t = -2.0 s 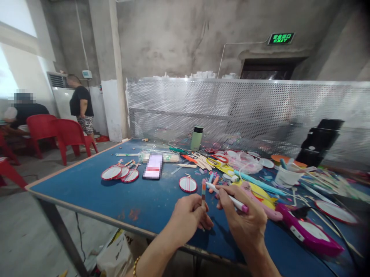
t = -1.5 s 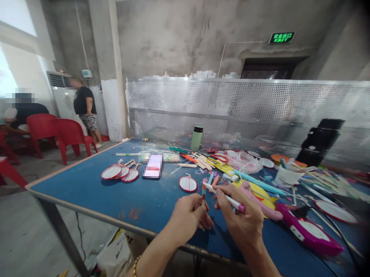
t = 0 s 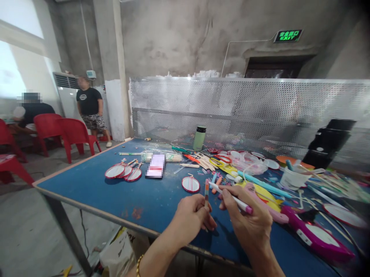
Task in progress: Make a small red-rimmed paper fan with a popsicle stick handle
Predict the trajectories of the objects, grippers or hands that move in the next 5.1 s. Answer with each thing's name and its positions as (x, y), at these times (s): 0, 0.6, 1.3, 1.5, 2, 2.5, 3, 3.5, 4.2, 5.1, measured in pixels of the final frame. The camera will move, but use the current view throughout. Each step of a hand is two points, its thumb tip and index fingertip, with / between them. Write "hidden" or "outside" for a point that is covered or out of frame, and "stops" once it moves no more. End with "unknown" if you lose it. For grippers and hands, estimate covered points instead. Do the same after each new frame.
white marker with pink end: (230, 197) (239, 185) (219, 181) (214, 180) (204, 178) stops
dark pink marker: hidden (225, 191) (225, 191) (225, 191) (225, 191) (232, 197) (243, 205) (242, 213) (237, 211) (236, 213)
left hand: (210, 209)/(211, 212) (208, 206)/(210, 209) (210, 200)/(208, 209) (210, 202)/(208, 209) (213, 202)/(208, 210) (214, 201)/(208, 210) (213, 203)/(210, 211) (214, 205)/(213, 212) stops
right hand: (224, 192)/(218, 190) (232, 184)/(227, 178) (209, 181)/(207, 182) (211, 178)/(208, 178) (236, 180)/(236, 185) (221, 192)/(219, 194) (237, 199)/(231, 192) (236, 207)/(234, 204) (231, 205)/(228, 204) (229, 205)/(227, 207)

